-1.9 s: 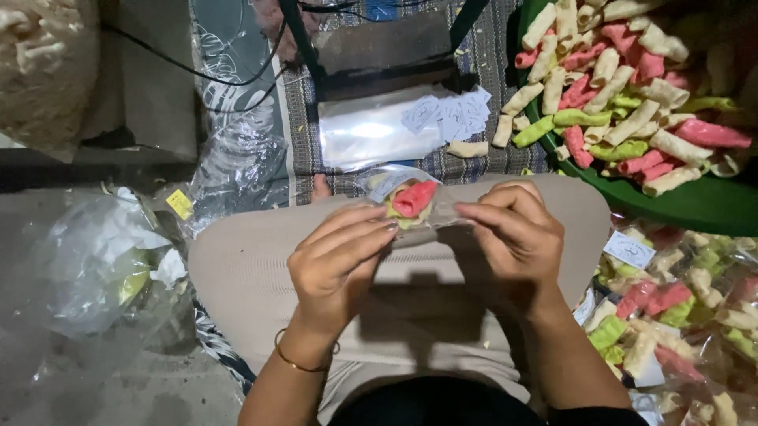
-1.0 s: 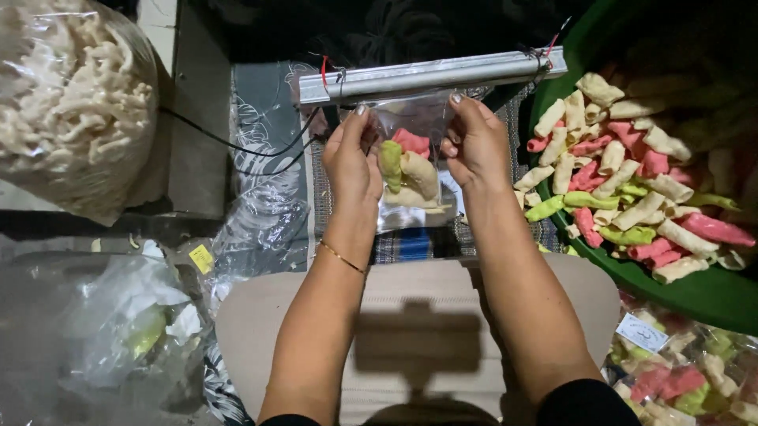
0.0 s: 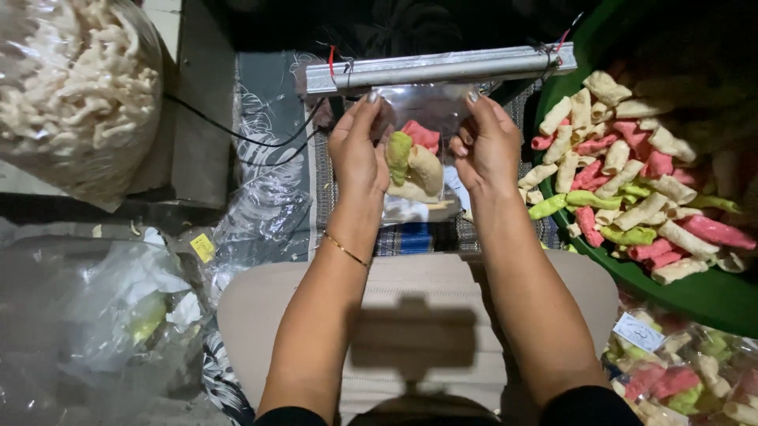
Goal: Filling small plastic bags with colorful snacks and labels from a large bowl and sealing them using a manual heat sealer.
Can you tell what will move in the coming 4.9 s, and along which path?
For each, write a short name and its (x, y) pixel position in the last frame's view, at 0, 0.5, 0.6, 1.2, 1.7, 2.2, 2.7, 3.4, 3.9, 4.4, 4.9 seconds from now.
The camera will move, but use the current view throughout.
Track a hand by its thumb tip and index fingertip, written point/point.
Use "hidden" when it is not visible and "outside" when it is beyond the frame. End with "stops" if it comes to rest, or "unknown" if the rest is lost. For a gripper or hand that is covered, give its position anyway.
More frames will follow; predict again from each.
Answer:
clear bag of pink, green and cream snacks: (416, 154) (427, 246) (421, 297) (455, 347) (553, 273) hidden hidden hidden hidden hidden hidden
small clear plastic bag: hidden hidden hidden hidden hidden hidden hidden hidden (414, 211) (437, 236) (458, 359)
left hand: (377, 101)/(374, 99) (412, 232)/(414, 241) (386, 267)/(393, 276) outside/(437, 292) (428, 352)/(415, 214) (346, 275)/(370, 238) (349, 318)/(374, 255) (404, 201)/(398, 195) (409, 196)/(408, 198) (409, 233)/(414, 238) (449, 329)/(467, 340)
right hand: (468, 94)/(470, 100) (436, 245)/(434, 240) (464, 275)/(465, 273) (461, 390)/(485, 269) (627, 348)/(614, 287) (588, 401)/(659, 319) (513, 341)/(533, 282) (566, 312)/(592, 279) (596, 302)/(598, 279) (571, 347)/(617, 322) (513, 327)/(564, 268)

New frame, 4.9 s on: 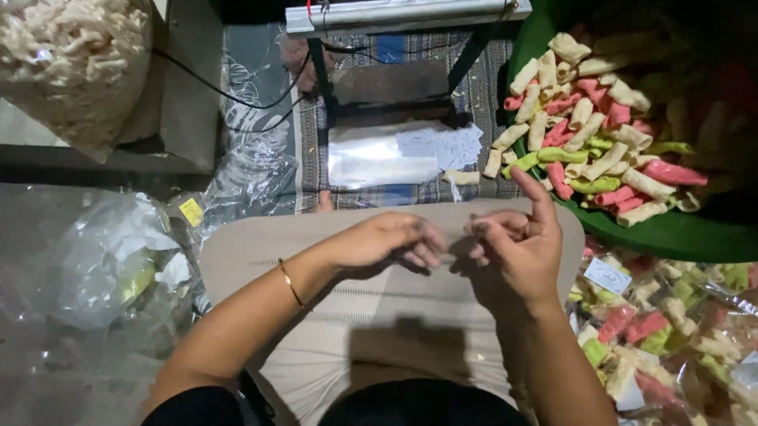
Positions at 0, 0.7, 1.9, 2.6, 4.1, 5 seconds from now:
small clear plastic bag: (432, 258) (443, 255) (384, 164) (391, 163) (396, 152) (395, 152)
cream rolled snack: (462, 178) (462, 178) hidden hidden (393, 162) (395, 167)
left hand: (423, 228)/(441, 244) (433, 264)/(429, 239) (381, 145)/(377, 142) (382, 154)/(384, 151) (388, 161)/(395, 155) (384, 165)/(393, 158)
right hand: (481, 226)/(525, 167) (458, 257)/(454, 255) (477, 157)/(495, 151) (476, 162)/(476, 158) (502, 157)/(501, 150) (491, 151)/(490, 146)

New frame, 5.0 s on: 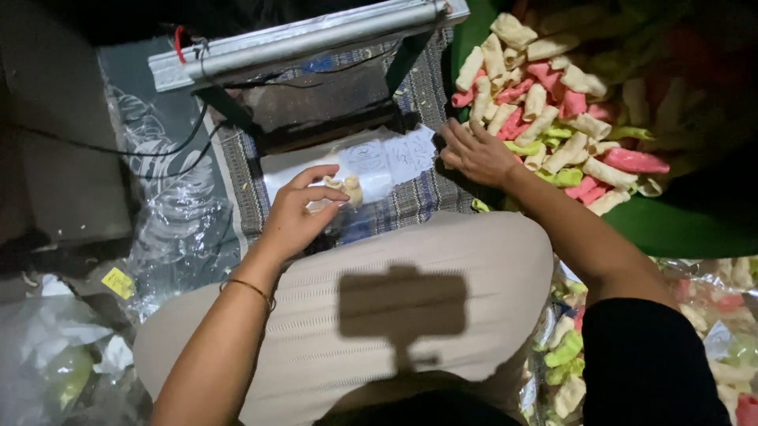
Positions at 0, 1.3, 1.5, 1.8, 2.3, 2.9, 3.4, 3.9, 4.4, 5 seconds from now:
small clear plastic bag: (347, 192) (344, 201) (354, 209) (348, 205) (338, 221) (323, 175) (292, 154) (274, 150) stops
green rolled snack: hidden (373, 171) (362, 183) (345, 196) (343, 204) (323, 168) (302, 174) (280, 159) stops
left hand: (337, 207)/(346, 200) (344, 221)/(345, 217) (349, 223)/(353, 221) (338, 211)/(344, 207) (344, 246)/(334, 188) (332, 228)/(326, 190) (320, 215)/(296, 168) (316, 203)/(284, 156) (308, 202)/(279, 161) (314, 206)/(288, 153)
right hand: (452, 159)/(450, 152) (359, 189)/(346, 158) (353, 183)/(355, 161) (345, 197)/(340, 180) (352, 202)/(359, 191) (413, 172)/(404, 147) (372, 158)/(366, 149) (373, 144)/(373, 136) (370, 175)/(366, 144) (373, 158)/(356, 149)

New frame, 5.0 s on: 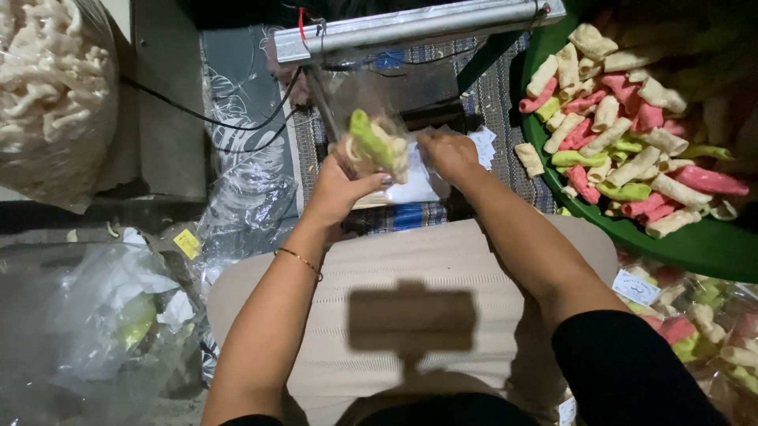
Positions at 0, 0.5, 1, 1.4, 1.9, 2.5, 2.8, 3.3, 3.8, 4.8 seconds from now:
small clear plastic bag: (366, 128) (420, 185) (438, 238) (472, 263) (518, 321) (500, 310) (498, 302) (488, 305) (493, 298) (449, 151)
green rolled snack: (371, 138) (424, 180) (443, 229) (474, 248) (515, 321) (498, 307) (492, 294) (482, 290) (488, 281) (444, 136)
white printed paper label: hidden hidden (470, 229) (485, 278) hidden hidden hidden (485, 313) (497, 298) (449, 158)
left hand: (391, 183)/(374, 131) (408, 231)/(414, 173) (415, 254)/(436, 196) (451, 284)/(460, 216) (494, 351)/(495, 332) (438, 348)/(448, 340) (449, 330)/(455, 310) (461, 326)/(452, 322) (465, 314)/(476, 312) (423, 167)/(421, 160)
right hand: (436, 151)/(420, 142) (516, 121)/(510, 110) (493, 246)/(486, 241) (610, 282)/(595, 268) (569, 326)/(560, 324) (594, 347)/(571, 327) (589, 314)/(572, 304) (572, 296)/(567, 300) (544, 276)/(543, 259) (509, 144)/(510, 141)

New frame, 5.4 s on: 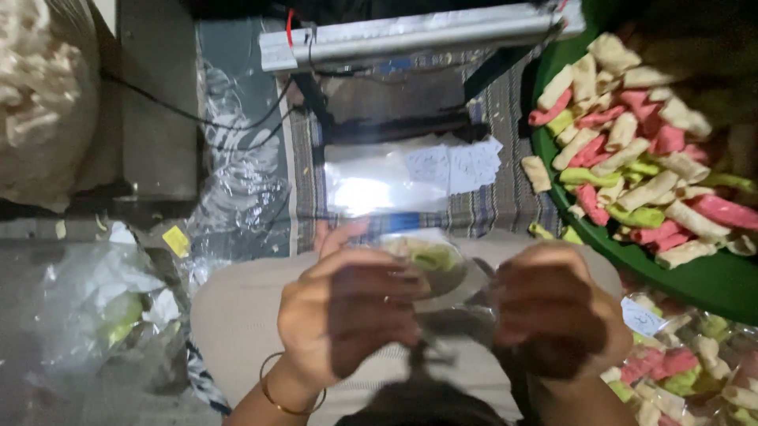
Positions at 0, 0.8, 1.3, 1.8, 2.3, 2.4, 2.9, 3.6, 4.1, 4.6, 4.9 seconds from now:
small clear plastic bag: (436, 267) (427, 272) (425, 186) (403, 129) (398, 125) (399, 125) (426, 199) outside outside hidden hidden
green rolled snack: (434, 257) (433, 261) (426, 172) (424, 154) (418, 149) (417, 149) (421, 183) outside hidden hidden hidden
white printed paper label: hidden hidden (440, 185) (403, 115) (399, 110) (398, 110) (431, 210) outside hidden hidden hidden
left hand: (414, 339)/(401, 317) (410, 319)/(411, 311) (387, 158)/(381, 155) (346, 81)/(341, 81) (339, 75)/(335, 71) (339, 75)/(336, 73) (400, 186)/(408, 195) outside unknown
right hand: (524, 314)/(512, 304) (472, 306)/(479, 288) (484, 133)/(489, 144) (449, 68)/(455, 72) (444, 60)/(449, 63) (444, 60)/(449, 64) (439, 205)/(465, 173) (630, 364)/(609, 368) outside/(588, 349) outside (545, 366)/(572, 327)

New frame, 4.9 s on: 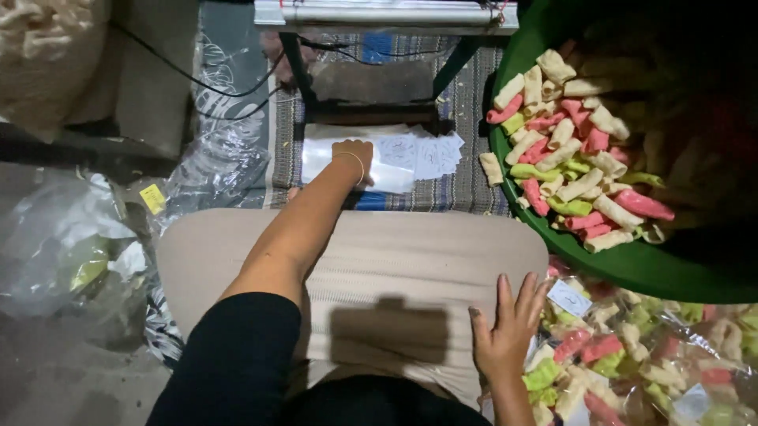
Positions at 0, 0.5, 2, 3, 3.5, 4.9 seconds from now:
small clear plastic bag: hidden (403, 197) (447, 257) (447, 230) (452, 230) (444, 241)
handful of cream and green rolled snacks: hidden hidden hidden (630, 137) (517, 214) (443, 230)
left hand: (374, 187)/(365, 155) (417, 169)/(428, 174) (429, 268)/(417, 261) (435, 245)/(436, 242) (456, 247)/(468, 244) (429, 286)/(431, 136)
right hand: (479, 311)/(504, 277) (540, 238)/(615, 178) (524, 203)/(504, 151) (630, 124)/(623, 113) (471, 243)/(489, 183) (482, 212)/(481, 215)

